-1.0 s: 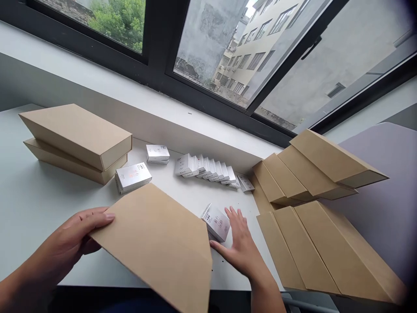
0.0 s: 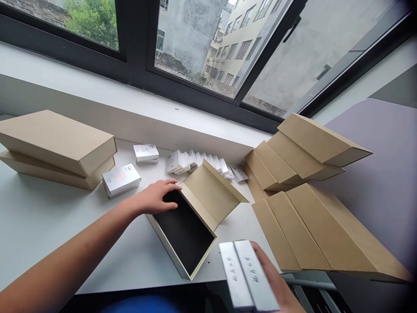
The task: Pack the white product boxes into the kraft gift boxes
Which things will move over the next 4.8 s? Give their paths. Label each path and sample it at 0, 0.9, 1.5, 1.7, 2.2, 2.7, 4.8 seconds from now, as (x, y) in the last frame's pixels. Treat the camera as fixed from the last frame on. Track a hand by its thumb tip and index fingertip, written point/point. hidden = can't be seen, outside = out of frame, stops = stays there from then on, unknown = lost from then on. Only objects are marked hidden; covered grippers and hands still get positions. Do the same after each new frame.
kraft gift box: (192, 217) (172, 225) (172, 225) (172, 225) (188, 218) (189, 225) (179, 232)
pair of white product boxes: (209, 233) (186, 248) (191, 252) (206, 254) (206, 254) (206, 254) hidden
pair of white product boxes: (121, 180) (126, 178) (128, 185) (139, 198) (181, 246) (173, 241) hidden
left hand: (176, 203)/(183, 187) (136, 182)/(128, 172) (125, 197)/(124, 181) unknown

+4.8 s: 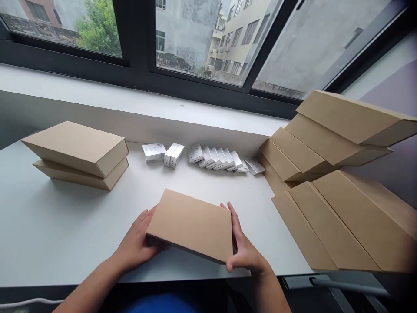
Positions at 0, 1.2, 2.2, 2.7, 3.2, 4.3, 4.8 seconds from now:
kraft gift box: (192, 226) (49, 107) (90, 127) stops
white product box: (171, 155) (171, 155) (171, 155) (170, 154) (241, 191) (213, 199) (213, 199)
white product box: (177, 156) (177, 156) (177, 157) (176, 153) (248, 189) (237, 204) (212, 240)
left hand: (164, 242)/(166, 208) (154, 222)/(157, 216) (157, 163)/(143, 151) (160, 162)/(151, 151) (160, 162)/(150, 151) (159, 165)/(152, 154) (160, 166)/(151, 153)
right hand: (233, 271)/(231, 204) (72, 140)/(109, 111) (160, 162)/(183, 153) (167, 162)/(179, 152) (226, 203)/(243, 188) (253, 200)/(259, 191) (214, 212)/(216, 209)

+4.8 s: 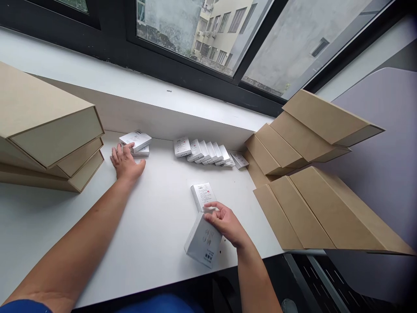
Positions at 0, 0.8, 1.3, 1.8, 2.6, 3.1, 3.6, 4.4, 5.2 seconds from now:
white product box: (136, 140) (134, 140) (134, 141) (139, 139) (172, 157) (170, 160) (167, 162) (163, 160) (174, 165)
white product box: (141, 151) (140, 151) (139, 152) (145, 150) (168, 167) (162, 166) (137, 142) (146, 149) (159, 150)
white product box: (204, 197) (200, 197) (247, 224) (255, 216) (239, 227) (239, 214) (245, 216) (250, 223) (250, 223)
white product box: (203, 241) (235, 224) (235, 224) (235, 224) (235, 224) (231, 217) (242, 230) (238, 229) (238, 229)
left hand: (144, 161)/(132, 145) (142, 161)/(132, 145) (142, 161)/(133, 145) (143, 160)/(134, 143) (166, 174)/(164, 160) (165, 175)/(162, 155) (147, 153)/(129, 147) (150, 154)/(135, 149) (158, 155)/(159, 151)
right hand: (206, 211)/(206, 206) (189, 206)/(208, 184) (253, 214)/(245, 205) (262, 212)/(253, 205) (234, 249)/(233, 201) (231, 223)/(241, 206) (231, 214)/(254, 204) (160, 169)/(171, 155) (174, 176)/(170, 162)

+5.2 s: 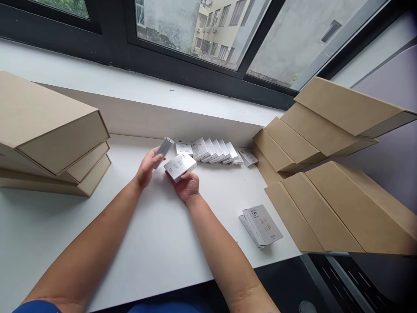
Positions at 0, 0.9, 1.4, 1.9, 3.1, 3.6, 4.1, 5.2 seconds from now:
kraft gift box: (358, 209) (358, 209) (358, 209) (358, 209) hidden (275, 184) (190, 150) (167, 166)
white product box: (180, 166) (154, 170) (151, 172) (151, 169) (136, 179) (122, 182) stops
white product box: (164, 151) (155, 179) (150, 182) (151, 182) (134, 191) (119, 197) stops
white product box: (263, 224) (263, 224) (253, 217) (252, 222) (222, 211) stops
white product box: (250, 230) (250, 230) (246, 223) (246, 228) (216, 221) stops
left hand: (163, 156)/(164, 152) (154, 180)/(158, 167) (170, 170)/(158, 168) (168, 163)/(153, 150) (156, 172)/(147, 164) (166, 158)/(159, 143) (167, 137)/(152, 145) (141, 142)/(136, 152)
right hand: (181, 177)/(176, 163) (186, 187)/(185, 170) (242, 218)/(254, 195) (247, 226)/(245, 213) unknown

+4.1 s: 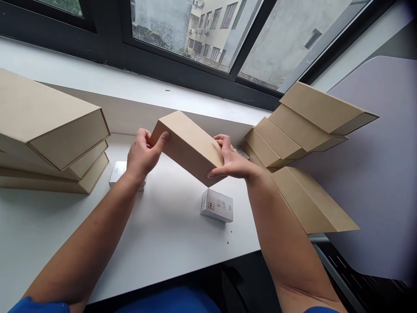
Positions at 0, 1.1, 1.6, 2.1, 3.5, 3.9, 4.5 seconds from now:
kraft gift box: (188, 148) (167, 163) (174, 155) (170, 167) (186, 181) stops
white product box: (121, 172) (121, 172) (121, 172) (121, 172) (134, 185) (149, 169) (168, 154)
white product box: (119, 183) (119, 183) (119, 183) (119, 183) (134, 195) (146, 183) (166, 170)
white product box: (218, 204) (218, 204) (215, 202) (223, 203) (203, 189) (203, 195) (205, 195)
white product box: (213, 213) (213, 213) (208, 210) (215, 209) (197, 198) stops
left hand: (168, 134)/(153, 142) (143, 139)/(137, 149) (153, 155)/(145, 135) (152, 162)/(142, 159) (144, 184)/(134, 172) (160, 178)/(144, 160) (158, 183)/(154, 156)
right hand: (207, 175)/(213, 143) (185, 181)/(191, 155) (218, 222)/(211, 189) (225, 220)/(216, 193) (202, 204)/(196, 179) (196, 189)/(198, 187) (198, 184)/(198, 183)

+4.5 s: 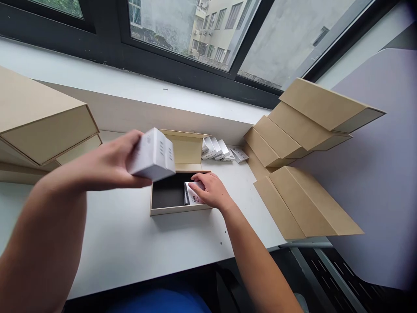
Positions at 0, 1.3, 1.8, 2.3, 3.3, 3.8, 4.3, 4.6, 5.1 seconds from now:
kraft gift box: (179, 181) (181, 181) (183, 197) (183, 185) hidden outside (4, 32) (8, 78) (8, 78)
white product box: (155, 150) (166, 192) hidden hidden hidden hidden hidden hidden hidden
white product box: (151, 165) (166, 205) hidden hidden hidden hidden hidden hidden hidden
left hand: (145, 179)/(144, 153) (171, 202)/(172, 181) (123, 184)/(126, 160) (149, 194)/(157, 180) (148, 150)/(160, 154) (132, 148)/(158, 154) (144, 146)/(160, 150) (146, 147)/(161, 154) (150, 148)/(160, 155)
right hand: (190, 182)/(191, 181) (201, 141)/(199, 138) (234, 209)/(227, 183) (204, 198)/(200, 172) unknown

